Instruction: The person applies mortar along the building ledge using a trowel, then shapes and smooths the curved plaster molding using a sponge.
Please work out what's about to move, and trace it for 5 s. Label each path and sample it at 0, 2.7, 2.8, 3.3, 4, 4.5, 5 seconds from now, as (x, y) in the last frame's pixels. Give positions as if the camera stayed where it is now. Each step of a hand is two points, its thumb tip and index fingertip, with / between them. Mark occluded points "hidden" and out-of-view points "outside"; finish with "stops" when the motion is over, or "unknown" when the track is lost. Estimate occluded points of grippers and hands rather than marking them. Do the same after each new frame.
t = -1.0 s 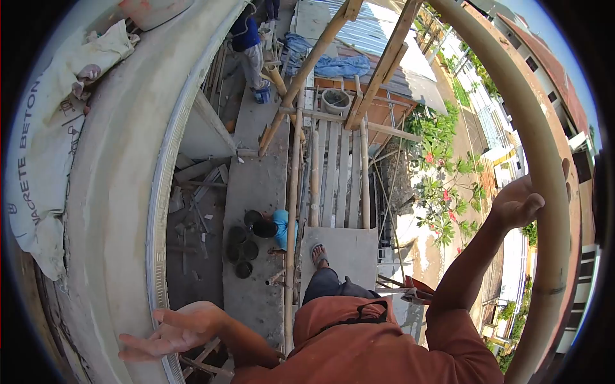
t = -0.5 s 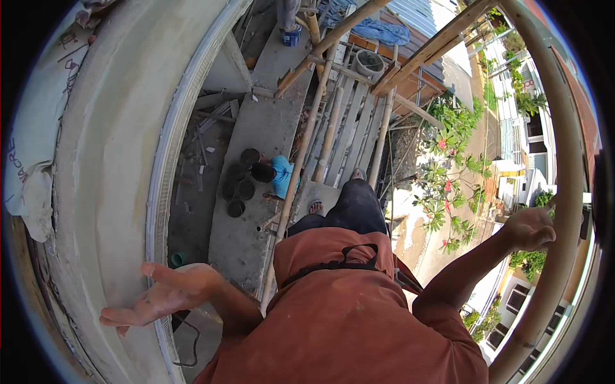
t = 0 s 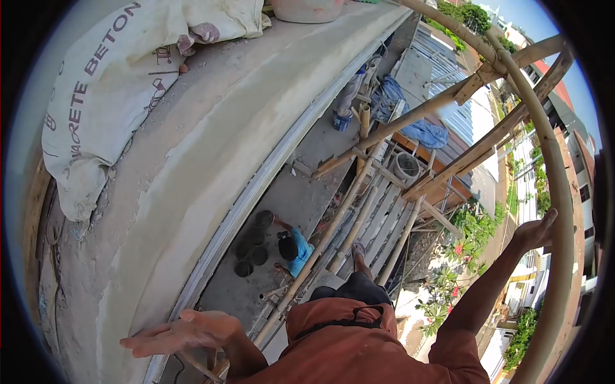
green sponge: hidden outside outside (412, 43) (363, 162) (345, 191) (310, 231)
left hand: (177, 312)/(133, 348) (213, 201)/(165, 236) (213, 208)/(163, 246) (330, 194)/(252, 239) (409, 180)/(303, 184) (369, 202)/(294, 206) (327, 241)/(272, 250)
right hand: (556, 209)/(567, 215) outside outside (415, 67)/(407, 21) (382, 209)/(359, 160) (396, 104)/(385, 51) outside

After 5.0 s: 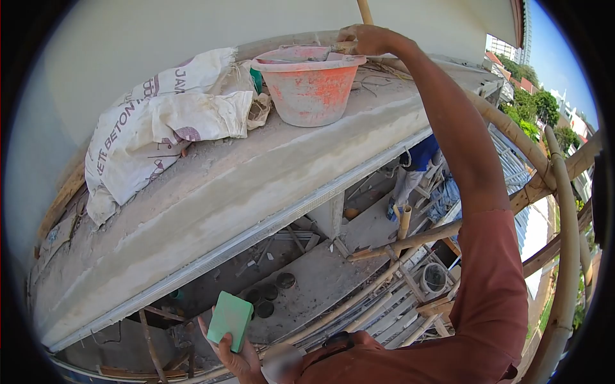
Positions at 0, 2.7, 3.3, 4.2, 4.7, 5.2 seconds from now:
green sponge: (230, 322) (239, 322) (359, 305) (377, 313) (325, 321) (285, 341)
cement-stained red plastic bucket: (308, 86) (433, 204) (424, 290) (363, 295) (315, 312) (275, 340)
wooden-handled metal trowel: (327, 53) hidden (453, 223) (394, 263) (353, 283) (310, 294)
left hand: (227, 336)/(201, 317) (232, 334)/(239, 312) (341, 310)/(369, 284) (357, 320)/(374, 301) (313, 331)/(318, 314) (280, 351)/(278, 337)
right hand: (349, 52)/(339, 39) (492, 10)/(498, 24) (451, 267)/(455, 250) (395, 301)/(402, 287) (377, 300)/(384, 284) (337, 306)/(334, 286)

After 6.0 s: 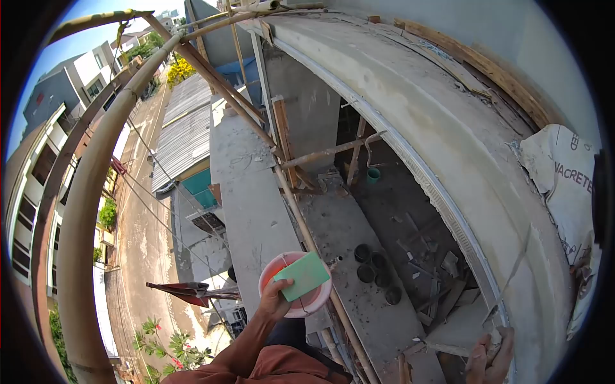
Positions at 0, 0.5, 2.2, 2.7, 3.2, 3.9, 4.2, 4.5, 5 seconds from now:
green sponge: (302, 276) (247, 221) hidden (221, 120) (219, 108) (213, 102) (215, 98) (218, 95) (221, 104)
cement-stained red plastic bucket: (295, 285) (254, 229) hidden (228, 133) (227, 117) (221, 113) (224, 107) (225, 101) (224, 110)
wooden-handled metal trowel: (504, 293) hidden hidden (285, 145) (273, 124) (270, 130) (263, 112) (260, 101) (267, 113)
left hand: (291, 282)/(297, 262) (235, 224)/(243, 216) unknown
right hand: (472, 345)/(490, 326) (556, 186)/(559, 178) unknown

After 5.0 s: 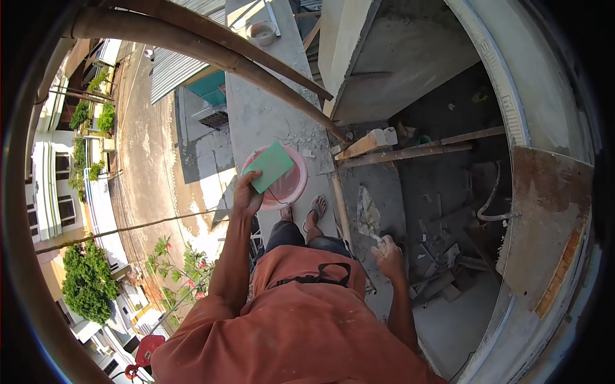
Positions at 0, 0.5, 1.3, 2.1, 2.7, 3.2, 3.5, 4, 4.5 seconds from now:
green sponge: (268, 167) (274, 159) (282, 151) (291, 127) (314, 108) (342, 104) (344, 113) (358, 116) (351, 103)
cement-stained red plastic bucket: (277, 179) (273, 160) (280, 151) (286, 159) stops
wooden-handled metal trowel: (370, 219) (352, 216) (349, 217) (336, 137) (340, 129) (392, 175) (377, 163) (387, 182) (408, 205)
left hand: (258, 172)/(263, 158) (267, 162)/(269, 157) (278, 151)/(279, 149) (276, 128)/(286, 124) (286, 106)/(310, 97) (306, 98)/(332, 93) (312, 108)/(339, 101) (329, 107)/(351, 101) (323, 95)/(344, 90)
right hand: (373, 249)/(382, 242) (355, 239)/(362, 234) (347, 240)/(355, 235) (337, 178)/(341, 168) (343, 164)/(358, 150) (383, 216)/(397, 205) (390, 217)/(374, 216) (390, 231)/(377, 234) (402, 257)/(404, 239)

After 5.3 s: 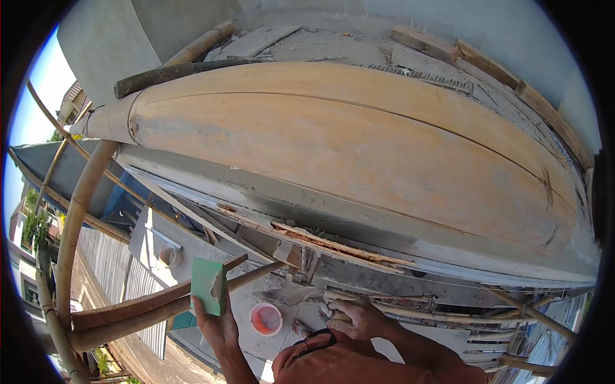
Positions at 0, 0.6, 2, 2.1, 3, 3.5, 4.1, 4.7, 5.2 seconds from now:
green sponge: (208, 286) (215, 284) (218, 294) (216, 296) (212, 284) (224, 266) (219, 265) (224, 270) (219, 276)
wooden-handled metal trowel: (300, 294) (308, 292) (300, 286) (294, 289) (444, 302) (477, 264) (480, 252) (481, 247) (490, 243)
left hand: (190, 299)/(199, 283) (195, 295)/(203, 280) (203, 310)/(208, 290) (203, 311)/(206, 291) (194, 301)/(200, 283) (204, 278)/(213, 264) (200, 277)/(211, 265) (204, 280)/(214, 267) (202, 287)/(211, 274)
right hand: (331, 324)/(331, 307) (340, 322)/(340, 303) (332, 319)/(333, 308) (327, 321)/(329, 310) (450, 335)/(468, 320) (491, 319)/(510, 298) (490, 311)/(508, 291) (494, 311)/(509, 293) (497, 308)/(514, 287)

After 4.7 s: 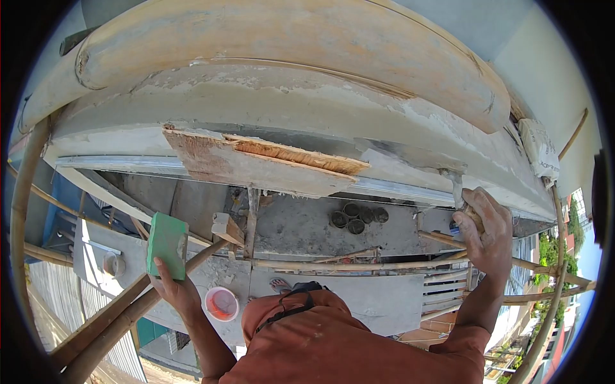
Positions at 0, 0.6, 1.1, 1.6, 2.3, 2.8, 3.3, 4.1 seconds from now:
green sponge: (168, 247) (165, 256) (165, 256) (167, 254) (171, 251) (168, 254) (168, 252) (170, 262)
wooden-handled metal trowel: (426, 160) (434, 154) (437, 159) (429, 158) (436, 159) (431, 167) (433, 169) (269, 235)
left hand: (151, 262)/(158, 247) (151, 271)/(156, 257) (152, 271)/(157, 257) (154, 270)/(158, 255) (157, 265)/(161, 252) (156, 267)/(159, 254) (152, 267)/(159, 253) (160, 294)/(149, 249)
right hand: (457, 217)/(466, 197) (459, 211)/(469, 190) (464, 212)/(475, 195) (457, 211)/(466, 192) (459, 214)/(468, 198) (462, 214)/(468, 199) (462, 217)/(469, 201) (318, 277)/(317, 256)

